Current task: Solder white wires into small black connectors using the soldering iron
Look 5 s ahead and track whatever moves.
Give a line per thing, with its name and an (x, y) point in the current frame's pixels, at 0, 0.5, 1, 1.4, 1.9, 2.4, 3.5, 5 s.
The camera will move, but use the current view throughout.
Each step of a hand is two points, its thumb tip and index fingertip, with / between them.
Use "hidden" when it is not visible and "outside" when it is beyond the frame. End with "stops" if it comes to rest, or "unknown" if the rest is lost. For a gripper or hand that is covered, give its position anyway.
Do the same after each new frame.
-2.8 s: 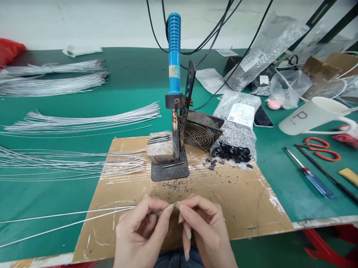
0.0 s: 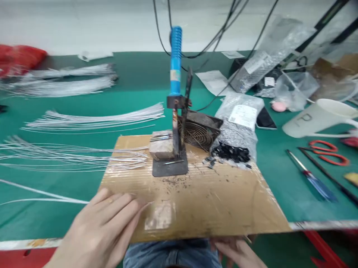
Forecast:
pair of white wires: (62, 199) (87, 200) (107, 202) (101, 226) (94, 220) (99, 214) (106, 188) (109, 185)
thin silver solder wire: hidden hidden hidden hidden (220, 230) (229, 242) (177, 222) (235, 195)
right hand: (215, 244)/(209, 245) (216, 216)/(214, 217) (188, 249)/outside outside/(184, 267) (328, 230)/(244, 234) (250, 266)/(206, 228) (221, 235)/(171, 266) (205, 172)/(204, 168)

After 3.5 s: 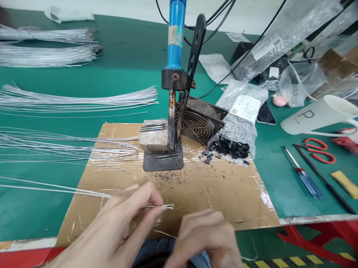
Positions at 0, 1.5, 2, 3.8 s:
pair of white wires: (81, 191) (87, 186) (86, 182) (68, 180)
thin silver solder wire: (171, 236) (234, 196) (218, 197) hidden
small black connector: hidden (202, 168) (188, 176) hidden
left hand: (159, 212)/(156, 221) (160, 183)/(161, 190) (160, 181)/(160, 187) (158, 187)/(164, 191)
right hand: (227, 259)/outside (201, 169)/(201, 165) (188, 174)/(186, 174) unknown

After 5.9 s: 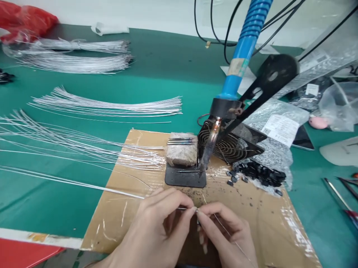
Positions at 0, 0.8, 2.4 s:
pair of white wires: (103, 188) (117, 189) (121, 191)
thin silver solder wire: (228, 232) (242, 234) (245, 239)
small black connector: (198, 214) (208, 211) (206, 206)
right hand: (198, 211)/(197, 222) (209, 203)/(204, 209) (207, 200)/(202, 203)

